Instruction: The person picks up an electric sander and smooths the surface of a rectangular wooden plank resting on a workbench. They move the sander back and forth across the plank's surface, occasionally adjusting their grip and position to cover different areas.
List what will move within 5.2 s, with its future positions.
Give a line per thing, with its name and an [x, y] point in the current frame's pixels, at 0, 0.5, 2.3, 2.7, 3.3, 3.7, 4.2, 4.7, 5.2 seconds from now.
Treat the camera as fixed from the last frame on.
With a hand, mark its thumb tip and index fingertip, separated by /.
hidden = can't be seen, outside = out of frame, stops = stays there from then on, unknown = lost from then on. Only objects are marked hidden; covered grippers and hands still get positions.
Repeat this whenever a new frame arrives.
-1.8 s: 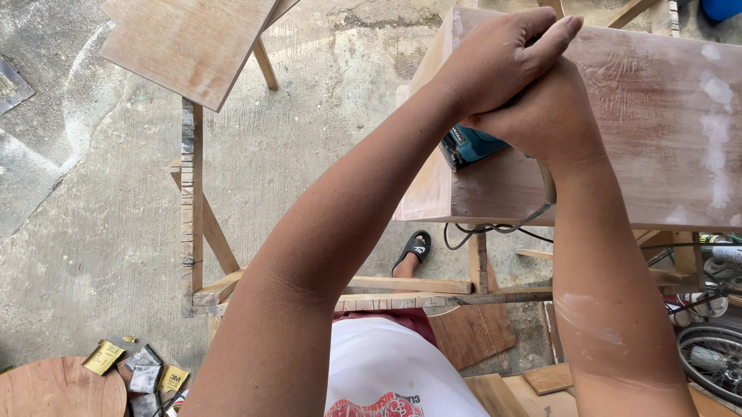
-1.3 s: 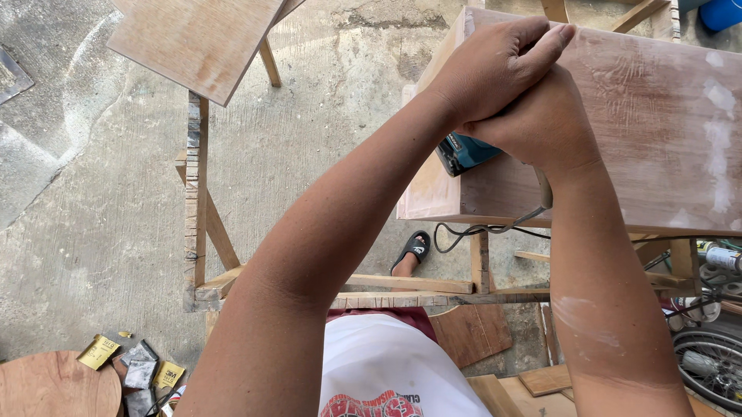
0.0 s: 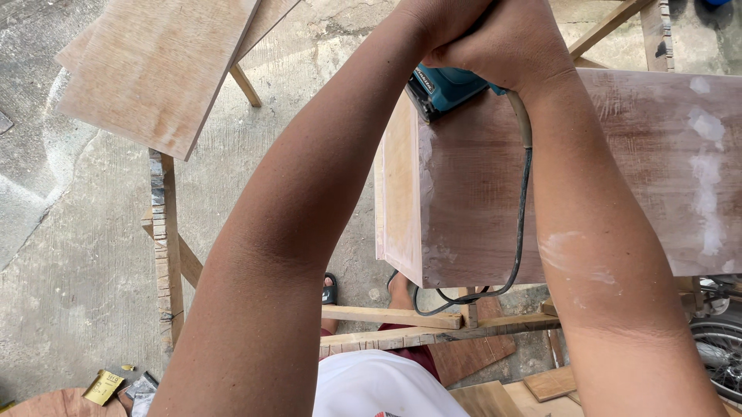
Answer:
teal electric sander: [450, 85] [449, 150] [445, 101] [454, 104] [440, 248] [430, 296] [438, 183] [451, 79] [443, 85]
right hand: [439, 51]/[467, 11] [436, 125]/[464, 79] [431, 72]/[457, 15] [441, 81]/[469, 15] [431, 220]/[454, 173] [432, 267]/[457, 216] [431, 154]/[466, 87] [435, 54]/[464, 27] [420, 60]/[450, 43]

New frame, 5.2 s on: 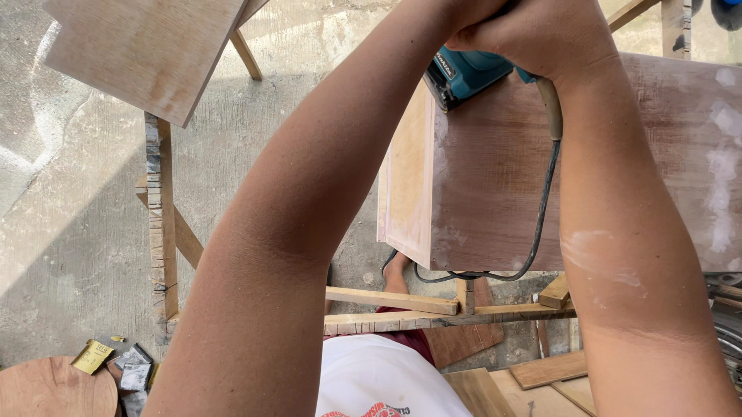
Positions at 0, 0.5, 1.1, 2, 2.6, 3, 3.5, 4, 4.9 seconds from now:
teal electric sander: [473, 70] [461, 203] [441, 271] [465, 188] [461, 15] [431, 35] [415, 185] [417, 195] [418, 237]
left hand: outside/[519, 17] [572, 86]/[524, 114] [550, 180]/[500, 201] [577, 66]/[522, 105] [287, 225]/[299, 228] [248, 344]/[258, 344] [248, 334]/[255, 334] [249, 337]/[259, 338] [339, 290]/[343, 300]
right hand: [449, 40]/[484, 23] [450, 170]/[490, 120] [435, 248]/[472, 204] [458, 157]/[491, 107] [447, 10]/outside [410, 33]/outside [393, 177]/[365, 161] [395, 186]/[374, 174] [387, 219]/[362, 203]

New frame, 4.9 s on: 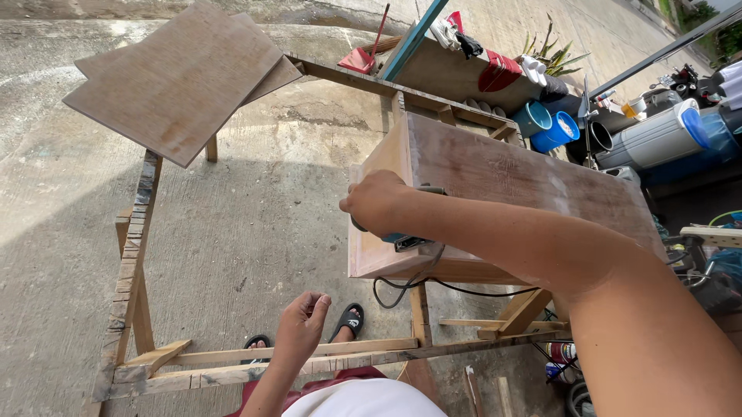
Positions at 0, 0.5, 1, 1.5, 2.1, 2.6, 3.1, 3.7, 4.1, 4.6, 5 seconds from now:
teal electric sander: [400, 235] [395, 267] [418, 171] [434, 198] [418, 130] [412, 156] [432, 175] [419, 142] [432, 135] [437, 132] [437, 159]
left hand: [327, 299]/[328, 311] [302, 324]/[304, 336] [288, 327]/[289, 337] [306, 310]/[305, 323] [306, 332]/[305, 344] [313, 291]/[314, 300] [500, 116]/[493, 109] [472, 83]/[464, 90] [482, 80]/[474, 84] [485, 74]/[477, 80] [486, 103]/[479, 103]
right hand: [378, 220]/[356, 213] [383, 267]/[356, 248] [419, 172]/[422, 129] [439, 202]/[449, 159] [419, 124]/[428, 88] [412, 154]/[423, 114] [428, 170]/[436, 148] [418, 112]/[418, 97] [430, 100]/[431, 87] [434, 96]/[435, 85] [436, 129]/[438, 118]

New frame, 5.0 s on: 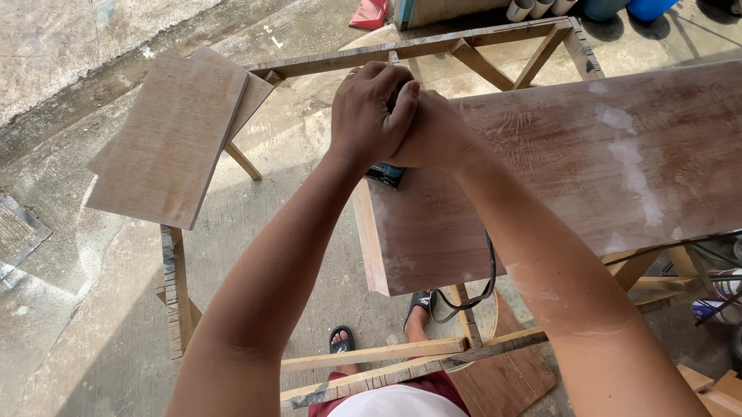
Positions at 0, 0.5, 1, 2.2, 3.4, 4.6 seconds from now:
teal electric sander: [386, 171] [370, 172] [364, 131] [393, 152] [398, 199] [404, 223]
left hand: [413, 86]/[412, 84] [391, 81]/[392, 82] [380, 37]/[383, 43] [427, 61]/[426, 65] [432, 117]/[436, 116] [446, 144]/[444, 135]
right hand: [380, 128]/[383, 110] [354, 138]/[362, 122] [349, 95]/[348, 76] [383, 124]/[384, 108] [400, 158]/[406, 144] [385, 181]/[394, 182]

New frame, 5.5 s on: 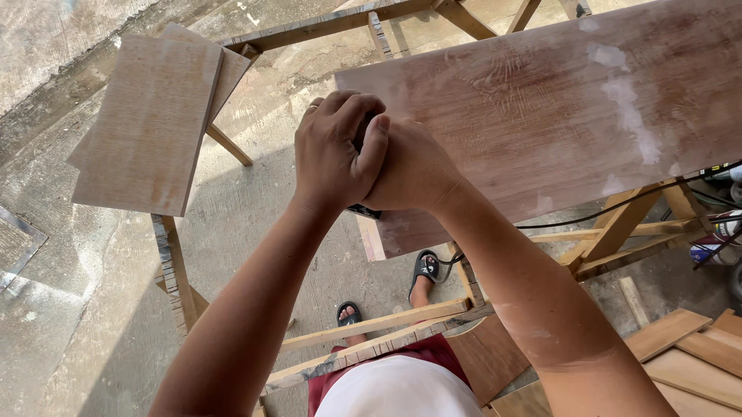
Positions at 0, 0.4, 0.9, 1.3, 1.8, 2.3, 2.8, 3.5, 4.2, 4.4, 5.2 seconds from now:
teal electric sander: [365, 210] [389, 188] [401, 190] [391, 232] [376, 223] [388, 205] [405, 232] [400, 239] [412, 240] [387, 246] [405, 296]
left hand: [384, 118]/[382, 110] [421, 99]/[420, 90] [441, 103]/[437, 95] [423, 150]/[421, 137] [403, 134]/[405, 127] [426, 115]/[431, 112] [454, 154]/[459, 146] [447, 157]/[450, 151] [462, 156]/[463, 153] [424, 157]/[430, 153] [444, 219]/[446, 205]
right hand: [345, 161]/[363, 169] [375, 144]/[390, 137] [390, 142]/[408, 141] [383, 192]/[396, 186] [369, 174]/[378, 174] [387, 155]/[398, 152] [408, 183]/[420, 172] [399, 185]/[415, 177] [416, 185]/[426, 183] [384, 180]/[391, 181] [415, 227]/[406, 239]

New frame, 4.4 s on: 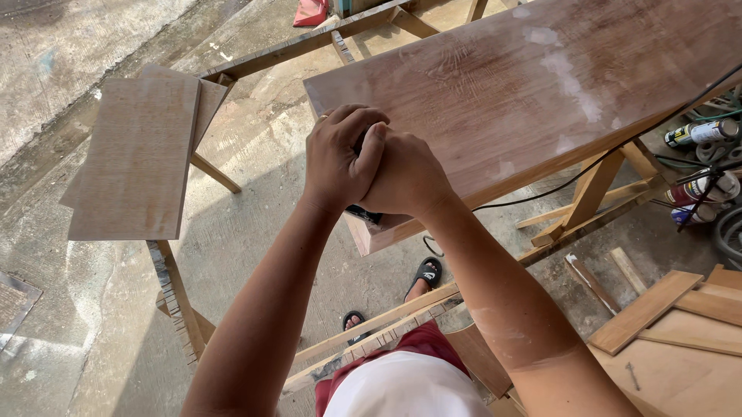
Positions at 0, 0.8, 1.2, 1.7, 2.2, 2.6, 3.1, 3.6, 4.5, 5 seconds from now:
teal electric sander: [364, 213] [384, 250] [385, 220] [406, 216] [404, 243] [357, 208] [364, 195] [436, 222] [496, 188] [466, 191]
left hand: [381, 125]/[388, 124] [405, 174]/[408, 165] [403, 137]/[409, 134] [437, 132]/[439, 130] [429, 165]/[429, 154] [366, 124]/[377, 123] [374, 106]/[380, 106] [473, 145]/[476, 142] [514, 97]/[511, 98] [476, 100]/[475, 99]
right hand: [353, 154]/[361, 158] [384, 187]/[379, 204] [375, 171]/[383, 169] [405, 161]/[408, 157] [392, 194]/[399, 190] [347, 167]/[345, 143] [354, 145]/[356, 145] [438, 170]/[437, 171] [467, 142]/[461, 144] [431, 151]/[434, 153]

